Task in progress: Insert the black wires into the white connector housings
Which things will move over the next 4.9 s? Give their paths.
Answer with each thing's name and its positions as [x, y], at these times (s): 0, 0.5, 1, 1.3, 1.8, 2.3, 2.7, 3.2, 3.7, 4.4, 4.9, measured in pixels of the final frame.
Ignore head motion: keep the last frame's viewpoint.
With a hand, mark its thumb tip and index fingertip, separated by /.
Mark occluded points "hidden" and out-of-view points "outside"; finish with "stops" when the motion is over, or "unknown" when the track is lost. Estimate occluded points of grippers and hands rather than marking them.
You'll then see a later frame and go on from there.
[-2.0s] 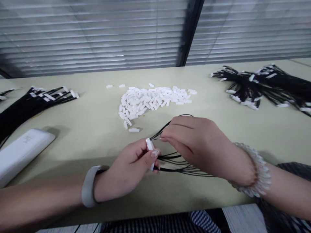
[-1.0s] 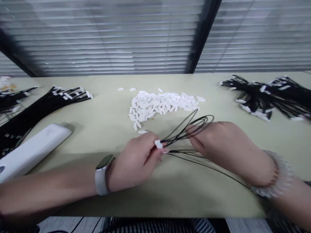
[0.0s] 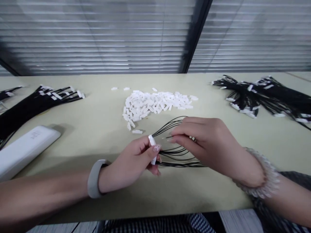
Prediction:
white connector housing: [152, 141] [155, 145] [155, 146] [155, 146] [155, 149] [157, 150] [157, 150] [157, 150] [157, 150] stops
bundle of black wires with white end connector: [178, 150] [174, 157] [174, 159] [174, 159] [175, 164] [177, 166] [179, 167] [179, 169] stops
left hand: [162, 146]/[159, 155] [165, 151]/[162, 161] [164, 151]/[160, 162] [164, 151]/[161, 162] [164, 153]/[159, 165] [165, 156]/[158, 169] [165, 157]/[158, 170] [165, 158]/[158, 171] stops
right hand: [174, 137]/[170, 138] [167, 139]/[167, 143] [167, 139]/[167, 144] [168, 139]/[168, 144] [170, 143]/[164, 148] [171, 144]/[168, 150] [177, 143]/[171, 148] [177, 144]/[169, 149] [176, 145]/[172, 151] [176, 147]/[170, 152] [176, 148]/[170, 154]

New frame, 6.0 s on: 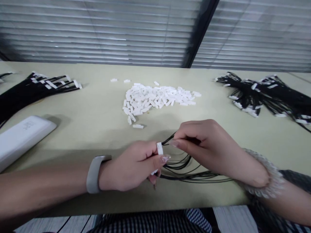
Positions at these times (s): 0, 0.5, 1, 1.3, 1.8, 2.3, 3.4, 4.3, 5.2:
white connector housing: [160, 149] [160, 149] [161, 151] [160, 152] [148, 134] [149, 135] [151, 129] [152, 130] [143, 123]
bundle of black wires with white end connector: [182, 164] [183, 165] [183, 169] [182, 172] [186, 130] [193, 130] [179, 139] [174, 145] [174, 126]
left hand: [168, 157]/[158, 171] [168, 157]/[160, 169] [170, 160]/[160, 172] [170, 159]/[160, 173] [155, 138]/[157, 142] [156, 138]/[158, 144] [157, 132]/[159, 142] [156, 133]/[155, 146] [148, 126]/[152, 135]
right hand: [177, 141]/[180, 149] [179, 143]/[181, 150] [180, 146]/[179, 152] [176, 146]/[173, 153] [183, 138]/[180, 142] [175, 144]/[175, 151] [188, 133]/[183, 140] [176, 136]/[175, 140] [215, 110]/[207, 112]

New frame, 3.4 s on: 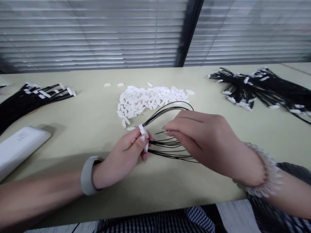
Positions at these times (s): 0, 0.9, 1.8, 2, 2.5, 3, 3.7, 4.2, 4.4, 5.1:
white connector housing: [143, 131] [144, 132] [135, 125] [137, 126] [142, 130] [144, 132] [145, 131] [146, 134] stops
bundle of black wires with white end connector: [170, 138] [165, 145] [165, 126] [166, 128] [164, 135] [165, 140] [163, 142] [164, 147] [165, 149] [167, 150]
left hand: [148, 134]/[152, 143] [148, 134]/[148, 148] [140, 128]/[145, 137] [142, 129]/[146, 137] [147, 132]/[148, 146] [148, 134]/[151, 146] [148, 137]/[147, 150] [148, 138]/[147, 151] [148, 137]/[149, 150] [150, 138]/[150, 151]
right hand: [178, 132]/[174, 139] [166, 136]/[166, 140] [203, 107]/[196, 110] [242, 77]/[228, 55] [169, 131]/[167, 135] [167, 131]/[167, 134] [165, 135]/[168, 140] [157, 139]/[161, 144] [158, 141]/[162, 145] [166, 140]/[167, 145]

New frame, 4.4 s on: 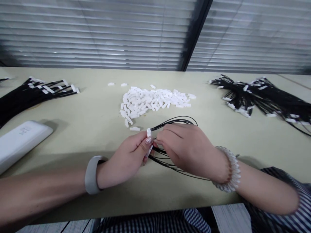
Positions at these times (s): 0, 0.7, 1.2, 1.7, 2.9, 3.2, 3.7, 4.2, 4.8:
white connector housing: [149, 133] [150, 133] [150, 134] [136, 124] [138, 123] [137, 122] [136, 121] [140, 123] [147, 130]
bundle of black wires with white end connector: [167, 150] [169, 151] [168, 154] [169, 130] [170, 129] [168, 127] [166, 125] [170, 130] [166, 142]
left hand: [151, 138]/[151, 151] [153, 139]/[152, 151] [153, 139]/[151, 153] [141, 127]/[146, 134] [144, 127]/[146, 135] [142, 124]/[146, 134] [142, 124]/[144, 132] [143, 126]/[148, 135] [150, 134]/[151, 146]
right hand: [160, 142]/[164, 146] [168, 141]/[169, 146] [164, 143]/[164, 148] [181, 135]/[181, 141] [158, 146]/[148, 149] [156, 146]/[142, 145] [175, 125]/[172, 123] [194, 125]/[186, 96] [166, 136]/[163, 139]

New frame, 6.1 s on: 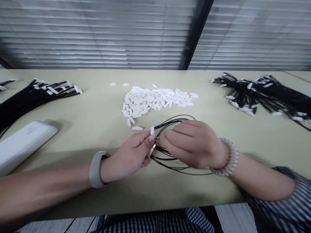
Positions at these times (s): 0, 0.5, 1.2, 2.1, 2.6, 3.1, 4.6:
white connector housing: [153, 131] [147, 126] [142, 123] [148, 128] [152, 131] [152, 131] [139, 121]
bundle of black wires with white end connector: [169, 149] [173, 135] [166, 124] [171, 138] [169, 143] [169, 143] [166, 123]
left hand: [157, 135]/[153, 150] [150, 129]/[152, 139] [147, 126]/[151, 135] [152, 131]/[153, 142] [155, 135]/[155, 147] [155, 136]/[153, 149] [145, 123]/[149, 131]
right hand: [167, 146]/[167, 145] [191, 125]/[189, 122] [177, 140]/[180, 149] [179, 132]/[175, 133] [169, 134]/[168, 140] [169, 135]/[167, 141] [227, 102]/[216, 77]

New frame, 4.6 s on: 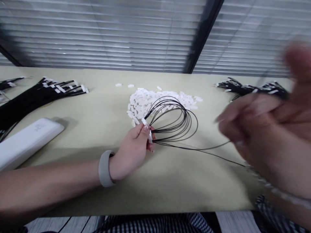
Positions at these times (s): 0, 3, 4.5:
white connector housing: [145, 122] hidden [157, 133]
bundle of black wires with white end connector: [173, 126] hidden [174, 144]

